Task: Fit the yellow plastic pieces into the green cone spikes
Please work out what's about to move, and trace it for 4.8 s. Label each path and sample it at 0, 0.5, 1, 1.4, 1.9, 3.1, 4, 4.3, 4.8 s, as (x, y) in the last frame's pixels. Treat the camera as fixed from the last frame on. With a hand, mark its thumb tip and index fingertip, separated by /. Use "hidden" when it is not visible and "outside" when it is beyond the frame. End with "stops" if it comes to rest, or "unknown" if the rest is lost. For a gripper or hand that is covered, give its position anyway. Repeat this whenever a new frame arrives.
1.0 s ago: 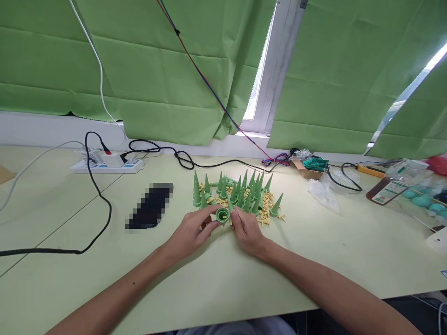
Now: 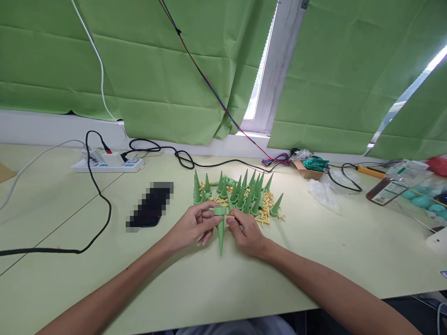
green cone spike: (221, 230) (217, 225) (213, 229) (213, 228) (214, 228) (213, 209) (211, 205) (206, 207) (206, 207)
left hand: (224, 217)/(224, 211) (224, 211)/(225, 209) (227, 214)/(227, 227) (226, 214)/(226, 228) (227, 214)/(228, 227) (217, 209)/(208, 219) (213, 208)/(210, 201) (219, 218)/(215, 222) (223, 234)/(220, 245)
right hand: (228, 218)/(233, 228) (225, 216)/(232, 228) (226, 215)/(231, 232) (225, 215)/(230, 232) (226, 215)/(230, 232) (230, 208)/(232, 221) (226, 219)/(221, 204) (231, 213)/(226, 200) (234, 210)/(225, 204)

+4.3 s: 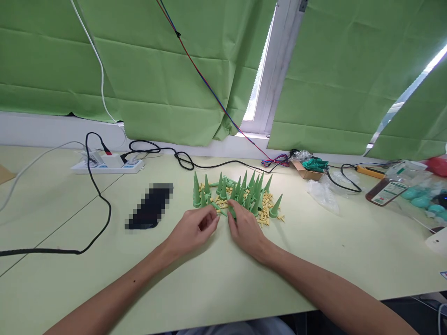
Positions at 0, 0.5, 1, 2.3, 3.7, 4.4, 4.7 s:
left hand: (218, 219)/(214, 224) (223, 236)/(219, 247) (222, 238)/(220, 248) (222, 237)/(219, 247) (218, 214)/(213, 222) (215, 215)/(213, 225) (207, 205)/(204, 210)
right hand: (230, 214)/(225, 201) (234, 211)/(225, 205) (233, 206)/(223, 208) (228, 202)/(221, 203) (223, 219)/(216, 213) (224, 219)/(218, 220) (228, 214)/(223, 216)

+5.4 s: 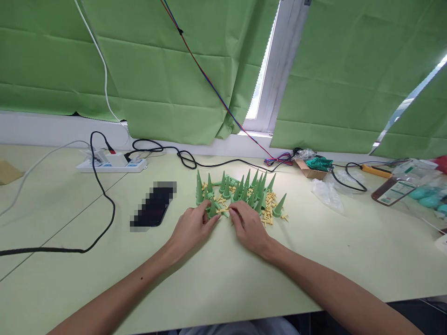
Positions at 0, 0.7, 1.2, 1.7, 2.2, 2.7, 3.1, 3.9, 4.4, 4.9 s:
green cone spike: (212, 209) (215, 212) (212, 207) (214, 210) (216, 214) (216, 216) (217, 215) (218, 219) (218, 222) (214, 213)
left hand: (218, 215)/(210, 217) (219, 219)/(210, 224) (219, 211)/(217, 210) (220, 213)/(222, 211) (223, 217)/(226, 216) (224, 218)/(226, 216) (223, 216)/(225, 214) (223, 219)/(227, 215) (223, 222)/(228, 217) (220, 214)/(222, 211)
right hand: (233, 210)/(228, 214) (232, 212)/(225, 214) (238, 206)/(230, 207) (238, 206)/(230, 207) (232, 211)/(226, 214) (232, 212)/(226, 214) (232, 212)/(226, 213) (232, 212)/(229, 218) (232, 211)/(236, 226) (232, 213)/(226, 206)

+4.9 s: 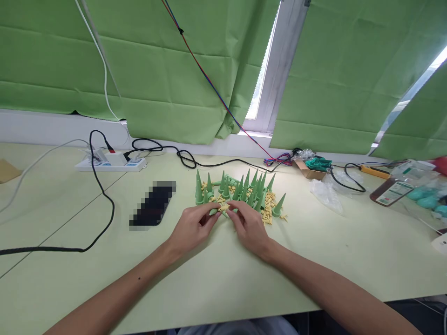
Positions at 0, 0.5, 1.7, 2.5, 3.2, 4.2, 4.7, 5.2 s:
right hand: (231, 212)/(225, 205) (230, 212)/(227, 217) (229, 213)/(224, 213) (230, 212)/(236, 226) (229, 215)/(226, 216) stops

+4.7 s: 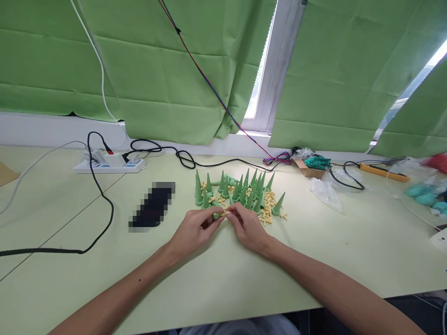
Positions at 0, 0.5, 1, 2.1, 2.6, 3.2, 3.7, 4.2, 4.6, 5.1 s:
green cone spike: (216, 216) (218, 216) (220, 215) (219, 217) (218, 218) (218, 220) (219, 222) (221, 227) (218, 222) (217, 222)
right hand: (229, 214)/(226, 215) (229, 214)/(227, 215) (230, 214)/(227, 216) (228, 215)/(227, 217) (228, 214)/(228, 216) (230, 215)/(229, 221) (230, 214)/(235, 225) stops

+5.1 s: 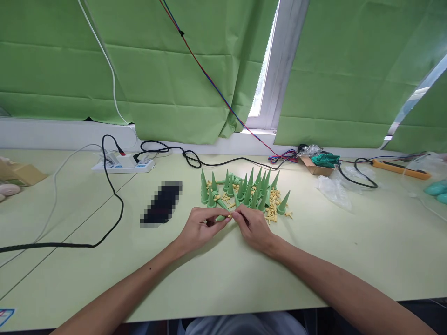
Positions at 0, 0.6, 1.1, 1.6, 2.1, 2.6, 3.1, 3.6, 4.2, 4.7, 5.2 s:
green cone spike: (220, 219) (222, 219) (222, 218) (209, 199) (211, 200) stops
green cone spike: (223, 205) (223, 205) (223, 205) (223, 205) (223, 205) (223, 205) (223, 205) (223, 205) (227, 205) (227, 199) (226, 190)
left hand: (230, 219)/(231, 218) (229, 219)/(231, 219) (228, 218)/(230, 219) (217, 206)/(215, 208) (219, 206)/(215, 206) (217, 206)/(211, 205) (224, 211)/(218, 217) (228, 223)/(220, 233) (227, 223)/(219, 234) (227, 223)/(218, 233) (222, 214)/(224, 210)
right hand: (235, 213)/(236, 222) (235, 212)/(239, 223) (235, 210)/(242, 223) (236, 209)/(244, 223) (235, 210)/(243, 223) (234, 210)/(243, 224) (235, 209)/(239, 222) (234, 213)/(235, 213) (236, 214)/(234, 216) (234, 213)/(235, 216) (234, 208)/(236, 211)

